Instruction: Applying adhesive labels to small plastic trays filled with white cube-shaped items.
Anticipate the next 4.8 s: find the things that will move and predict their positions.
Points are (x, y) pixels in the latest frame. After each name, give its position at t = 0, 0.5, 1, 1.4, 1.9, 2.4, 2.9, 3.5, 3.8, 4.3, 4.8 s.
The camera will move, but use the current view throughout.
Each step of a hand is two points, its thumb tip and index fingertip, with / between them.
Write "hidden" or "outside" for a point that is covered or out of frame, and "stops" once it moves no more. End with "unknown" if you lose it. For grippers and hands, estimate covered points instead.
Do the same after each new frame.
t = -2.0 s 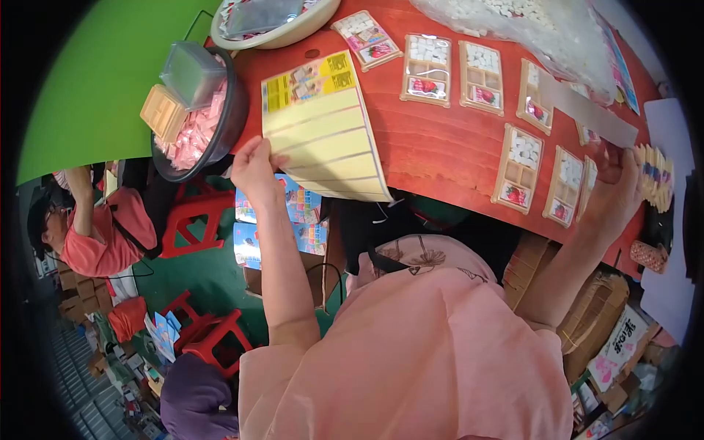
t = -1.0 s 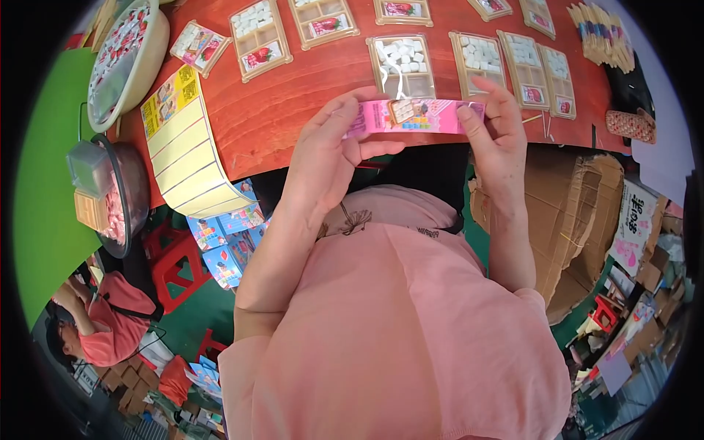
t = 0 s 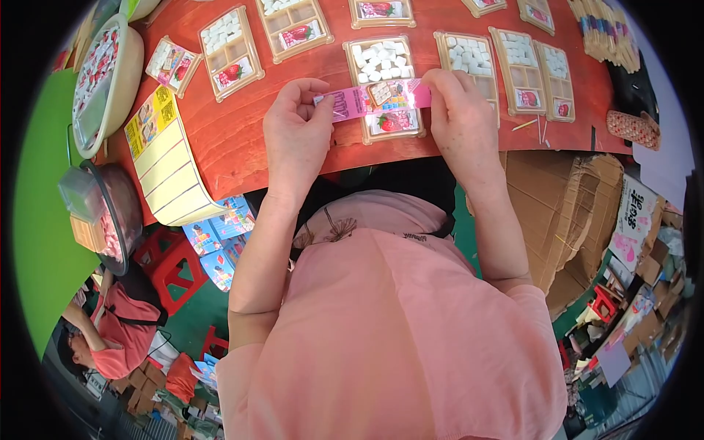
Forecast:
yellow label backing sheet: (167, 163) (167, 163) (167, 163) (167, 163) (167, 163) (167, 163) (167, 163) (167, 163) (167, 163) (195, 173) (224, 182)
pink label strip: (376, 99) (373, 100) (344, 150) (324, 165) (328, 186) (332, 199) (331, 197) (293, 153) (279, 136) (265, 118) (265, 118)
plastic tray of white cubes: (385, 89) (385, 89) (346, 141) (325, 160) (320, 169) (338, 172) (333, 231) (352, 216) (272, 126) (245, 121) (245, 121)
left hand: (330, 98)/(326, 88) (345, 100)/(334, 89) (311, 166)/(293, 148) (300, 186)/(303, 186) (318, 195)/(328, 175) (337, 197)/(334, 176) (301, 210)/(273, 203) (329, 217)/(330, 201) (217, 173)/(193, 166) (189, 185)/(161, 198) (185, 213)/(186, 204)
right hand: (436, 93)/(428, 81) (432, 102)/(422, 90) (380, 147)/(386, 133) (361, 165)/(362, 146) (375, 150)/(367, 132) (377, 179)/(367, 178) (352, 221)/(340, 208) (347, 211)/(336, 185) (285, 125)/(278, 76) (235, 174)/(215, 154) (229, 212)/(208, 200)

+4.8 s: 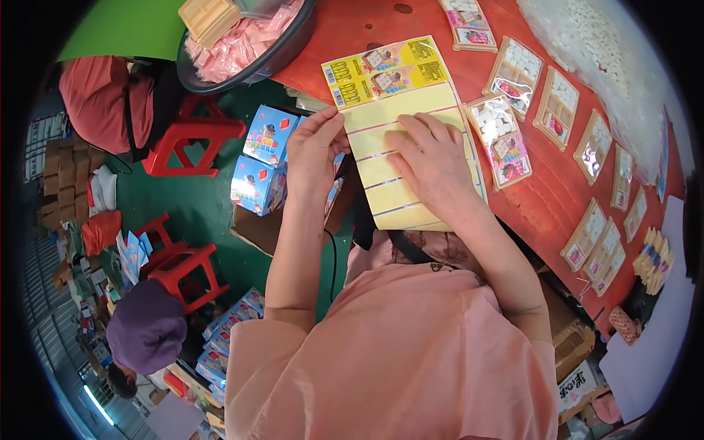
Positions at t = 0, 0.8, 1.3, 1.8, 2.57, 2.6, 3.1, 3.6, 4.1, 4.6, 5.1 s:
yellow label backing sheet: (403, 134) (414, 136) (409, 132) (412, 134) (408, 126) (404, 121) (380, 79) (370, 73) stops
yellow label strip: (389, 81) (403, 71) (400, 63) (403, 66) (404, 63) (406, 58) (625, 111) (508, 92) (565, 233) (551, 156) (566, 207)
left hand: (339, 115)/(339, 108) (364, 105)/(364, 100) (361, 94)/(362, 90) (364, 100)/(362, 95) (354, 81)/(352, 80) (350, 76)/(348, 76) (337, 26)/(322, 20) (491, 105)/(495, 125) (578, 223)/(573, 233) (568, 153)/(566, 160) (580, 189)/(580, 199)
right hand: (395, 162)/(394, 135) (375, 108)/(379, 100) (373, 94)/(377, 89) (382, 99)/(379, 95) (402, 83)/(408, 83) (411, 78)/(416, 78) (645, 158)/(642, 153) (496, 149)/(511, 143) (591, 272)/(603, 267) (577, 212)/(590, 204) (611, 262)/(608, 232)

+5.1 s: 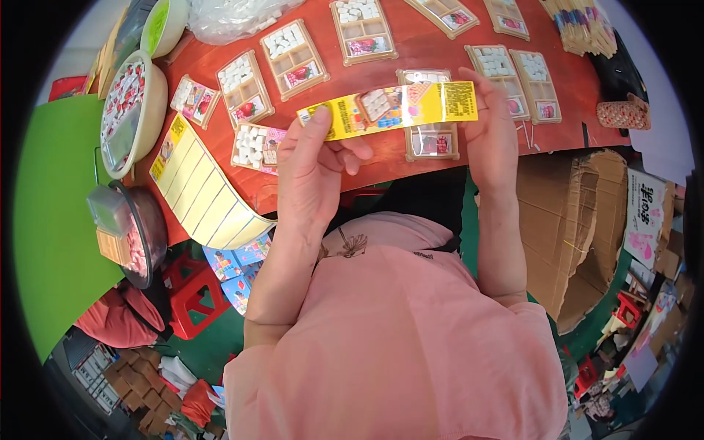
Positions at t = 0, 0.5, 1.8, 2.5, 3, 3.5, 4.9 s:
plastic tray of white cubes: (264, 150) (264, 150) (264, 150) (264, 150) (264, 150) (264, 150) (229, 168)
plastic tray of white cubes: (429, 114) (429, 114) (374, 182) (406, 197) (395, 219) (365, 256) (218, 169)
yellow label strip: (387, 108) (434, 115) (371, 185) (388, 207) (351, 179) (364, 212) (273, 170)
left hand: (317, 110)/(342, 108) (398, 106)/(393, 121) (369, 194)/(376, 182) (393, 216)/(394, 193) (361, 190)/(320, 189) (350, 222)/(349, 205) (249, 163)/(278, 174)
right hand: (495, 87)/(460, 66) (472, 110)/(477, 93) (409, 186)/(388, 166) (417, 195)/(406, 178) (409, 206)/(407, 189) (402, 235)/(387, 217) (276, 181)/(264, 134)

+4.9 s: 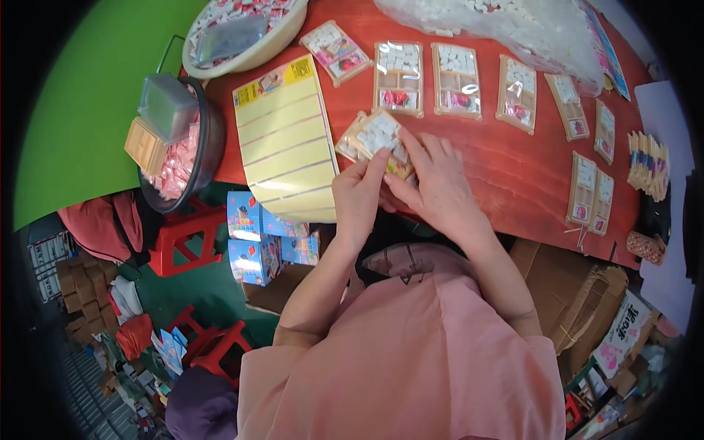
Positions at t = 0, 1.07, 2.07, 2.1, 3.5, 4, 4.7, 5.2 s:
yellow label backing sheet: (286, 141) (265, 126) (301, 129) (305, 134) (347, 192) (360, 195) (369, 200) (368, 197)
plastic tray of white cubes: (354, 141) (500, 156) hidden hidden hidden hidden hidden hidden
plastic tray of white cubes: (385, 143) (486, 151) (617, 133) (610, 130) (623, 151) stops
yellow label strip: (396, 167) (540, 188) hidden hidden hidden hidden hidden hidden
yellow label strip: (273, 82) (273, 82) (273, 82) (273, 82) (334, 127) (353, 126) (372, 137) (367, 135)
left hand: (377, 148)/(393, 173) (295, 125)/(271, 116) (325, 137)/(313, 127) (331, 142)/(321, 132) (298, 178)/(296, 167) (315, 176)/(317, 168) (328, 178)/(332, 168) (331, 175)/(331, 170)
right hand: (395, 180)/(408, 132) (510, 196)/(532, 155) (601, 138)/(606, 127) (581, 133)/(584, 121) (309, 173)/(303, 163) (330, 179)/(323, 168) (340, 170)/(342, 167) (341, 170)/(343, 165)

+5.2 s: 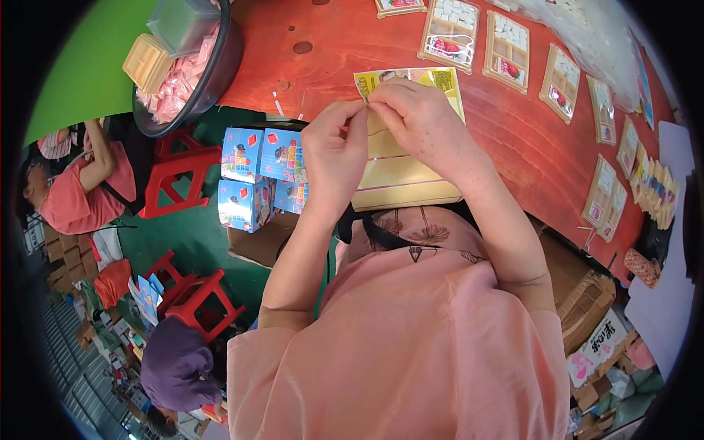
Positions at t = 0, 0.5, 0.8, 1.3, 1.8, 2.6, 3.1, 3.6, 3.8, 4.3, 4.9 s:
yellow label backing sheet: (407, 141) (410, 145) (413, 143) (410, 141) (406, 143) (355, 109) (334, 80) (414, 95) stops
plastic tray of white cubes: (600, 190) (600, 190) (600, 190) (600, 190) (600, 190) (600, 190) (600, 190) (600, 190) (605, 183) (548, 186) (559, 186)
yellow label strip: (405, 80) (409, 85) (410, 85) (406, 81) (396, 87) (523, 78) (661, 263) (579, 172) (538, 105) (544, 148) (552, 182)
left hand: (363, 111)/(363, 107) (367, 110)/(367, 104) (367, 111)/(369, 106) (365, 111)/(366, 105) (347, 118)/(349, 114) (275, 69)/(280, 68) (273, 31)/(249, 23) (573, 175)/(570, 165) (553, 114)/(555, 119) (551, 144)/(548, 139) (553, 178)/(546, 161)
right hand: (379, 106)/(381, 102) (378, 112)/(383, 107) (375, 111)/(380, 105) (379, 117)/(377, 104) (362, 120)/(370, 114) (578, 106)/(563, 96) (655, 301)/(658, 287) (555, 205)/(573, 204) (594, 188)/(608, 186) (554, 180)/(570, 173) (584, 204)/(603, 194)

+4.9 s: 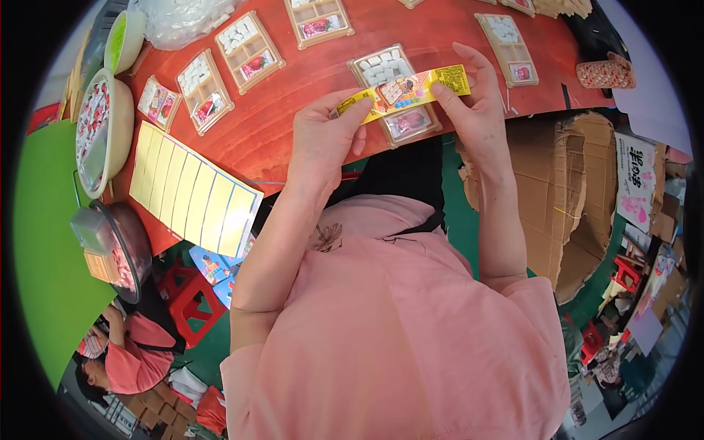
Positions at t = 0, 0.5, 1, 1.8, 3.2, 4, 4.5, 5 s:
plastic tray of white cubes: (396, 95) (396, 95) (397, 104) (397, 96) (400, 117) (452, 108) (431, 108) (371, 106)
yellow label strip: (403, 91) (401, 97) (393, 109) (395, 101) (416, 119) (456, 113) (436, 113) (377, 119)
left hand: (370, 100)/(362, 88) (365, 107)/(344, 88) (341, 140)/(318, 129) (419, 119)/(453, 142) (401, 105)/(390, 57) (414, 113)/(414, 109) (371, 104)/(375, 111) (366, 124)/(369, 107)
right hand: (436, 83)/(454, 48) (438, 86)/(443, 60) (430, 121)/(412, 103) (438, 97)/(433, 64) (413, 127)/(420, 121) (479, 119)/(469, 113) (459, 115)/(445, 110) (436, 116)/(420, 107)

